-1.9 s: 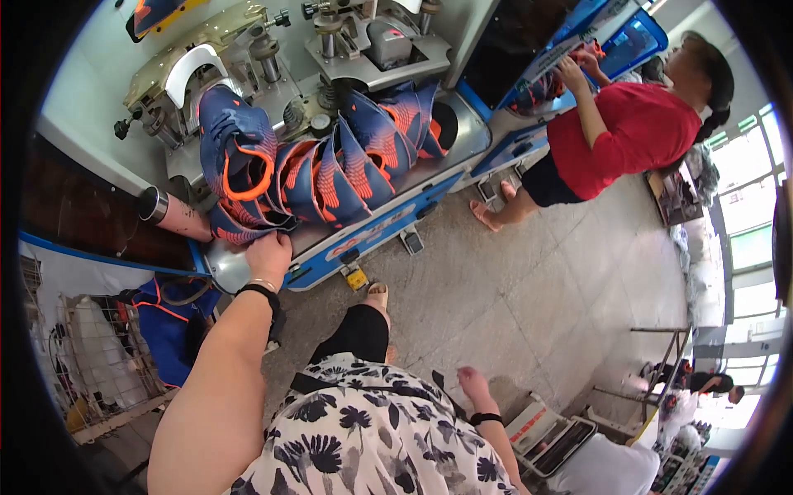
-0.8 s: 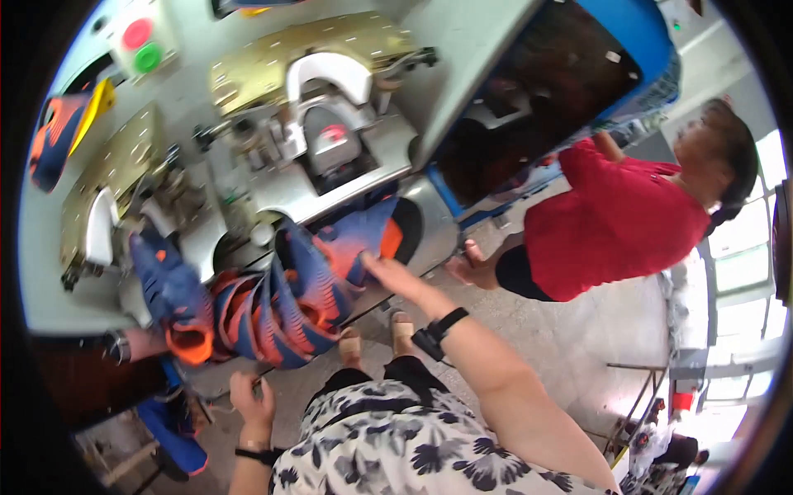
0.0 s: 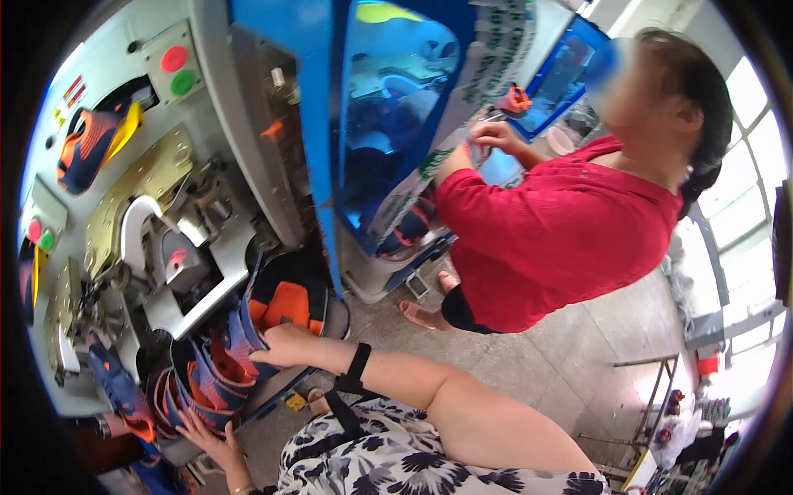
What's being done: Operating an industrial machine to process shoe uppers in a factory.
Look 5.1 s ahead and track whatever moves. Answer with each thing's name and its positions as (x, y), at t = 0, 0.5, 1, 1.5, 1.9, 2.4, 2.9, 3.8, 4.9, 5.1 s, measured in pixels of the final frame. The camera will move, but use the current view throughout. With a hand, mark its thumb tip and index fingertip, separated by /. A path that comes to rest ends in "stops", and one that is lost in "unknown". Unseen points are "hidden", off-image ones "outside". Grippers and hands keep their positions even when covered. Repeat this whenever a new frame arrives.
nested stack of navy and orange shoe uppers: (213, 369) (227, 360) (228, 355) (216, 371) (219, 373) (219, 373) (219, 373) (219, 373) hidden hidden
navy shoe upper with orange collar: (248, 328) (289, 311) (280, 312) (247, 336) (247, 346) (247, 346) (247, 346) hidden hidden hidden
blue apron with orange trim: (159, 476) (159, 476) (159, 476) (159, 476) (159, 476) (159, 476) (159, 476) (146, 469) (136, 469) (133, 464)
left hand: (227, 422)/(189, 410) (241, 414)/(213, 387) (252, 412)/(224, 390) (238, 413)/(193, 399) (235, 426)/(199, 417) (212, 445)/(209, 447) (211, 452)/(211, 456) (175, 444)/(183, 452) (151, 461)/(160, 458) (147, 457)/(152, 449)
right hand: (254, 358)/(270, 343) (308, 344)/(305, 332) (302, 322)/(305, 291) (285, 346)/(258, 311) (292, 343)/(271, 307) (268, 362)/(248, 342) (274, 411)/(264, 409) (211, 475)/(209, 475) (144, 440)/(149, 418) (145, 435)/(151, 414)

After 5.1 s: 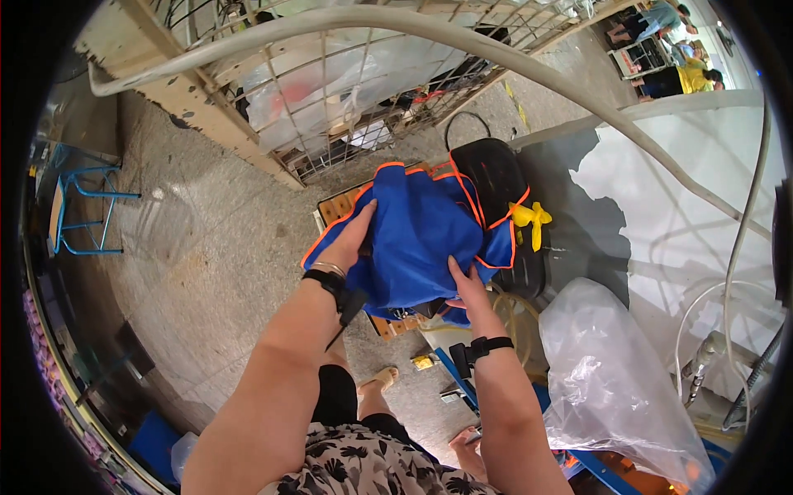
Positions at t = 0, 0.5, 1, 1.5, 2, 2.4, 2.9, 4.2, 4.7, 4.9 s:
blue apron with orange trim: (411, 238) (403, 237) (407, 238) (427, 246) (415, 237) (415, 239) (420, 246) (426, 255) (427, 254) (439, 260)
left hand: (374, 199)/(388, 212) (368, 192)/(366, 205) (374, 198)/(377, 199) (426, 211)/(412, 226) (415, 183)/(410, 169) (396, 194)/(395, 185) (446, 197)/(440, 200) (343, 228)/(359, 239) (369, 198)/(369, 216) (372, 191)/(386, 206)
right hand: (450, 258)/(468, 260) (434, 255)/(457, 256) (438, 261)/(459, 256) (438, 278)/(461, 262) (432, 262)/(458, 252) (433, 265)/(459, 256) (430, 275)/(458, 261) (426, 371)/(432, 358) (403, 453)/(401, 450) (399, 430)/(398, 426)

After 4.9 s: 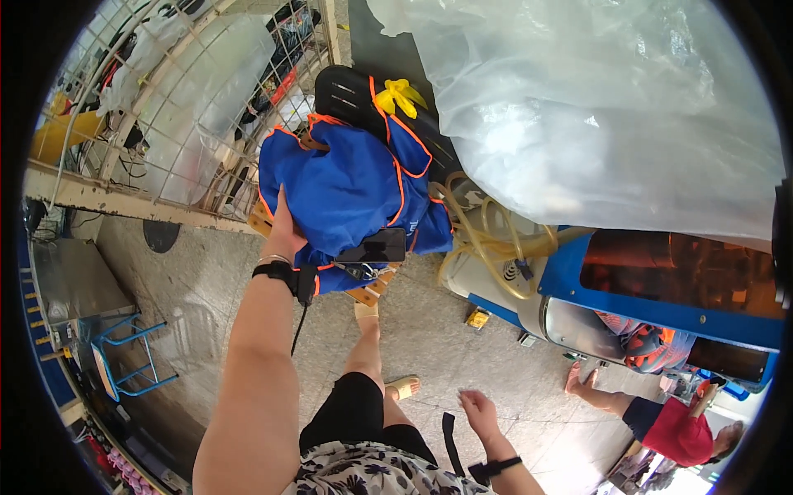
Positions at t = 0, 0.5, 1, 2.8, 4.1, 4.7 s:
navy shoe upper with orange collar: (684, 333) (684, 333) (684, 333) (684, 333) (684, 333) (690, 279)
blue apron with orange trim: (342, 192) (330, 181) (332, 177) (370, 216) stops
left hand: (282, 183)/(312, 188) (278, 201)/(306, 199) (311, 180)/(328, 182) (404, 373)/(398, 372) (625, 354)/(625, 350) (632, 314)/(613, 283)
right hand: (462, 398)/(463, 394) (364, 184)/(400, 164) (380, 182)/(408, 174) (443, 484)/(440, 485) (647, 400)/(644, 400) (635, 348)/(647, 324)

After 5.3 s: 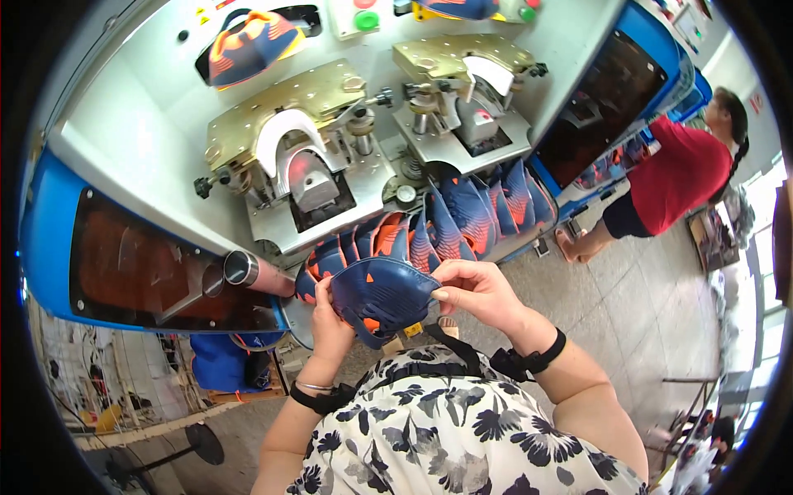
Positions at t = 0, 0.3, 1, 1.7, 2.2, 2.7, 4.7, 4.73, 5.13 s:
navy shoe upper with orange collar: (382, 297) (389, 292) (415, 289) (427, 286) (430, 223) (481, 181) (446, 183) stops
navy shoe upper with orange collar: (252, 47) (252, 47) (252, 47) (252, 47) (252, 47) (252, 47) (263, 141) (276, 162) (316, 211)
left hand: (360, 301)/(333, 276) (355, 292)/(326, 266) (374, 295)/(375, 285) (393, 299)/(396, 290) (408, 280)/(407, 254) (448, 223)/(442, 223) (325, 282)/(330, 268) (327, 286)/(330, 266) (328, 263)/(344, 250)
right hand: (437, 296)/(426, 280) (456, 297)/(448, 288) (468, 275)/(466, 260) (479, 254)/(474, 247) (507, 227)/(512, 203) (477, 248)/(475, 232) (311, 203)/(314, 177) (333, 244)/(333, 224) (347, 273)/(352, 248)

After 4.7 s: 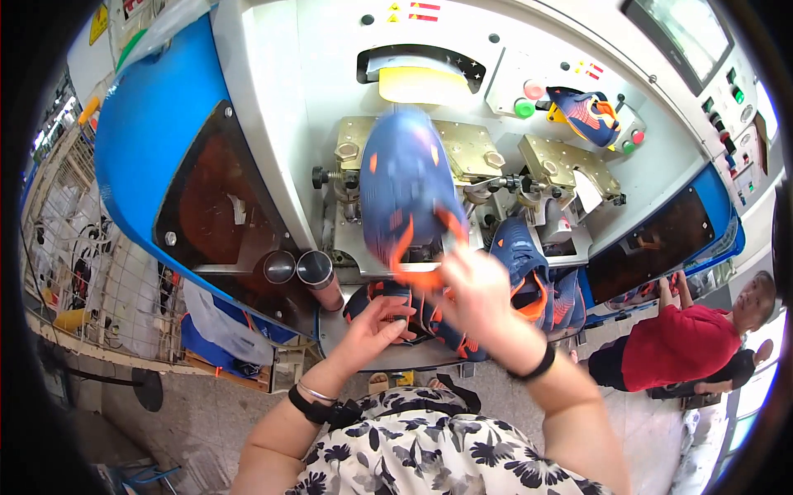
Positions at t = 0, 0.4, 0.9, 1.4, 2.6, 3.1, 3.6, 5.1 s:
navy shoe upper with orange collar: (409, 192) (418, 251) (413, 234) (415, 232) (418, 239) (420, 245) stops
navy shoe upper with orange collar: (570, 301) (570, 301) (570, 301) (570, 301) (570, 301) (570, 301) (614, 262) (439, 79)
left hand: (401, 321)/(406, 303) (410, 301)/(424, 295) (405, 281)/(419, 284) (408, 276)/(420, 277) (403, 293)/(409, 294) (399, 314)/(413, 330) (495, 352)/(497, 348) (336, 332)/(361, 332)
right hand: (430, 289)/(443, 273) (427, 317)/(443, 298) (398, 275)/(411, 235) (404, 264)/(413, 232) (418, 264)/(429, 233) (583, 310)/(590, 304) (638, 315)/(629, 308) (491, 145)/(506, 137)

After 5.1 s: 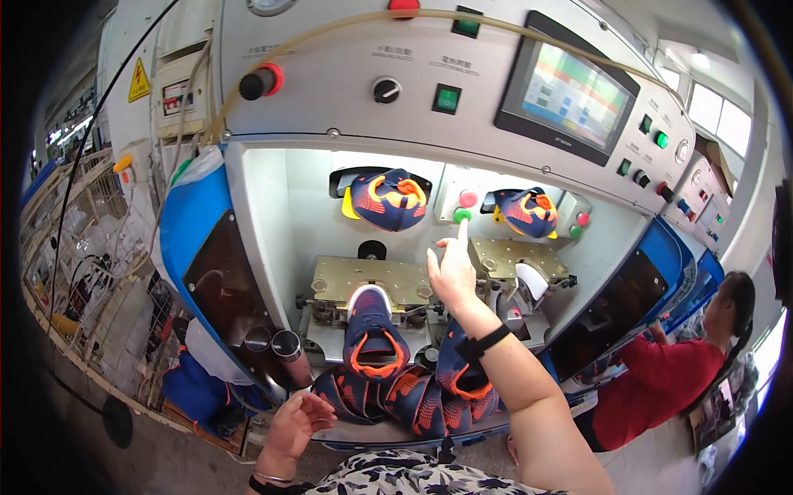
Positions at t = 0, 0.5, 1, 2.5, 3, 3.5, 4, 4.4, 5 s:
navy shoe upper with orange collar: (461, 365) (461, 365) (461, 365) (468, 353) (476, 363) (501, 411) (501, 409) (503, 417) (500, 417)
left hand: (297, 396)/(318, 399) (331, 391)/(348, 403) (431, 414)/(434, 421) (419, 417)/(417, 393) (449, 406)/(443, 373) (457, 428)/(456, 394) (451, 401)/(452, 374) (443, 393)/(454, 393) (442, 412)/(448, 388)
right hand: (429, 252)/(444, 244) (457, 253)/(451, 257) (604, 337)/(597, 338) (468, 418)/(477, 407) (468, 452)/(472, 440) (526, 414)/(559, 381) (576, 410)/(572, 398) (584, 419)/(575, 404) (581, 409)/(563, 401)

